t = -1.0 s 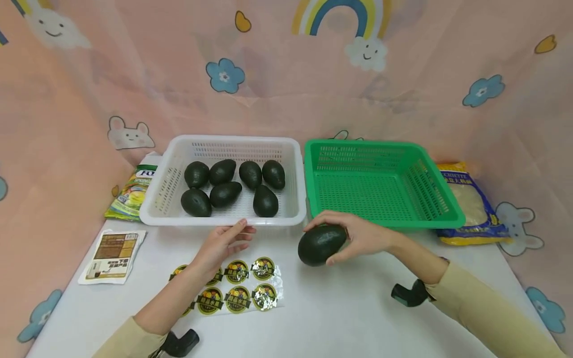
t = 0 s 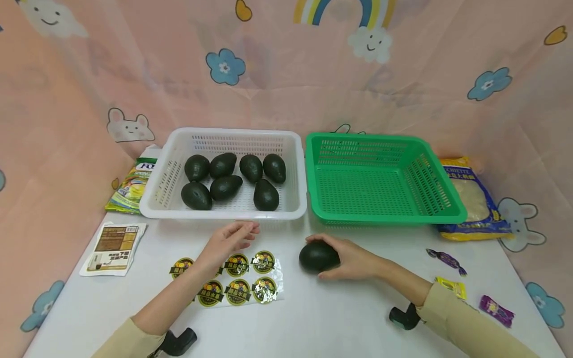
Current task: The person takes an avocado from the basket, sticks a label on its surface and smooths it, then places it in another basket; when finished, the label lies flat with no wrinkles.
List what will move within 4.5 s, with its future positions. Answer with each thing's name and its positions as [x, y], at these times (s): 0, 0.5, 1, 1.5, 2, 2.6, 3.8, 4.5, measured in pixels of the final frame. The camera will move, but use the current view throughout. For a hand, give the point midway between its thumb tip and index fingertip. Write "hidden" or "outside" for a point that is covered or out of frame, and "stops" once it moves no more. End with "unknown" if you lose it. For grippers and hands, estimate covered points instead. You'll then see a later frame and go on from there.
dark green avocado: [319, 257] [317, 252] [315, 247] [309, 258] [307, 248] [308, 237] stops
round black and gold label: [262, 262] [262, 262] [262, 262] [262, 262] [262, 262] [269, 277] [279, 273] [305, 246]
left hand: [257, 229] [259, 269] [261, 266] [261, 265] [261, 265] [264, 270] [268, 273] [298, 255]
right hand: [314, 259] [312, 254] [309, 250] [302, 260] [300, 251] [281, 274] [289, 271] [317, 245]

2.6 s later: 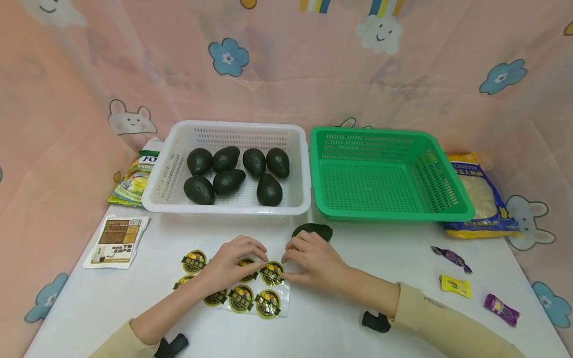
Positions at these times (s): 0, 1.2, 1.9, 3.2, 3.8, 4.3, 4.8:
dark green avocado: [312, 234] [312, 234] [312, 234] [305, 253] [307, 253] [314, 261] [352, 189]
round black and gold label: [272, 273] [283, 271] [309, 244] [302, 253] [305, 254] [309, 261] [352, 185]
left hand: [267, 266] [271, 270] [301, 252] [301, 252] [307, 254] [322, 262] [360, 192]
right hand: [284, 271] [292, 268] [321, 242] [306, 257] [316, 247] [351, 222] [350, 221]

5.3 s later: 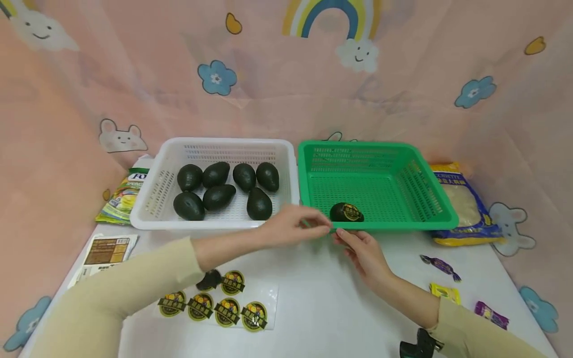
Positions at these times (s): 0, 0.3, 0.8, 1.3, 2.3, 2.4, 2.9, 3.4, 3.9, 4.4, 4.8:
dark green avocado: [218, 197] [218, 197] [218, 197] [216, 198] [298, 246] [307, 263] [303, 277] [304, 273] [293, 273] stops
clear sheet of round labels: [219, 296] [219, 296] [219, 296] [219, 296] [219, 296] [219, 296] [219, 296] [220, 296] [228, 310] [242, 317] [262, 319]
round black and gold label: [232, 282] [232, 282] [232, 282] [232, 282] [232, 282] [232, 282] [232, 282] [232, 282] [232, 282] [255, 303] [290, 277]
left hand: [330, 231] [269, 237] [257, 231] [257, 232] [258, 230] [258, 230] [257, 229] [232, 285] [236, 299] [252, 311] [281, 278]
right hand: [339, 232] [320, 241] [226, 177] [216, 195] [296, 246] [304, 263] [300, 279] [301, 273] [270, 287] [273, 294] [304, 272]

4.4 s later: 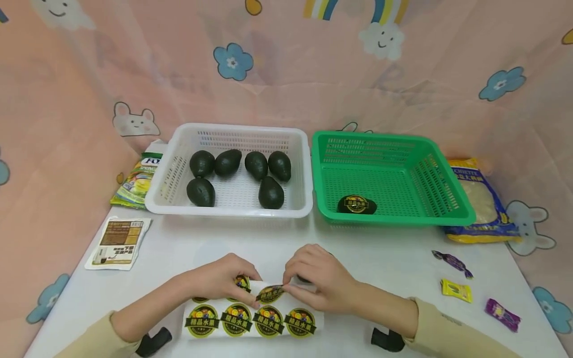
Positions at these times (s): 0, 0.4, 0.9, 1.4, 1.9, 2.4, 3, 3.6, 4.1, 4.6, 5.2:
dark green avocado: [310, 266] [310, 266] [315, 261] [314, 260] [316, 262] [340, 244] [336, 189] [353, 189] stops
clear sheet of round labels: [253, 305] [273, 308] stops
round black and gold label: [270, 293] [305, 269] [314, 265] [312, 263] [315, 262] [334, 243] [343, 186] [352, 185] stops
left hand: [264, 300] [293, 270] [304, 270] [313, 264] [319, 267] [345, 248] [355, 181] [307, 248] [267, 222] stops
right hand: [286, 285] [317, 265] [325, 261] [319, 261] [328, 250] [361, 223] [358, 225] [357, 226] [276, 199] [265, 181] [265, 201]

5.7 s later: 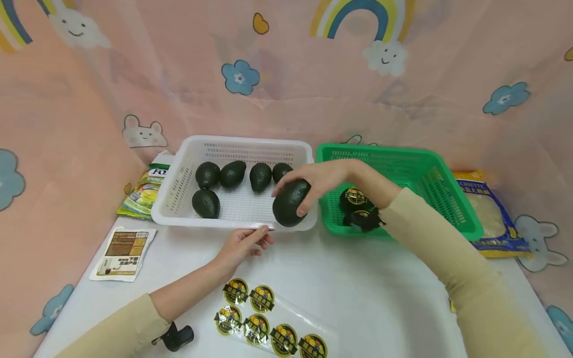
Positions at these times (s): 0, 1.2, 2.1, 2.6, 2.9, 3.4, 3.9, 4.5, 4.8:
dark green avocado: [291, 202] [319, 271] [313, 254] [313, 254] [313, 254] [313, 253] [312, 254] [319, 267] [347, 244]
clear sheet of round labels: [276, 320] [276, 321] [301, 320] stops
round black and gold label: [261, 298] [261, 298] [287, 299] [303, 279] [305, 269] [311, 257] [310, 256] [312, 269] [341, 245]
left hand: [272, 233] [266, 293] [281, 301] [288, 294] [296, 273] [303, 265] [314, 258] [325, 271] [352, 248]
right hand: [286, 206] [316, 273] [302, 296] [314, 279] [317, 268] [330, 258] [318, 257] [362, 234] [365, 233]

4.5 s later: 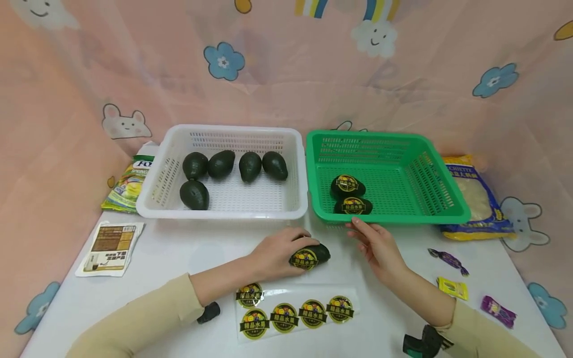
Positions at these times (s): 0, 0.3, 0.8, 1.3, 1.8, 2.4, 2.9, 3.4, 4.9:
dark green avocado: [310, 257] [337, 233] [334, 195] [328, 185] stops
dark green avocado: [250, 166] [250, 166] [250, 166] [250, 166] [250, 166] [250, 166] [245, 188] [244, 197] [306, 259]
round black and gold label: [304, 259] [331, 234] [338, 187] [328, 184] stops
left hand: [316, 260] [342, 237] [347, 189] [328, 245] [265, 220] stops
right hand: [353, 222] [356, 222] [355, 224] [355, 225] [310, 220] [242, 144] [237, 181] [235, 197] [300, 258]

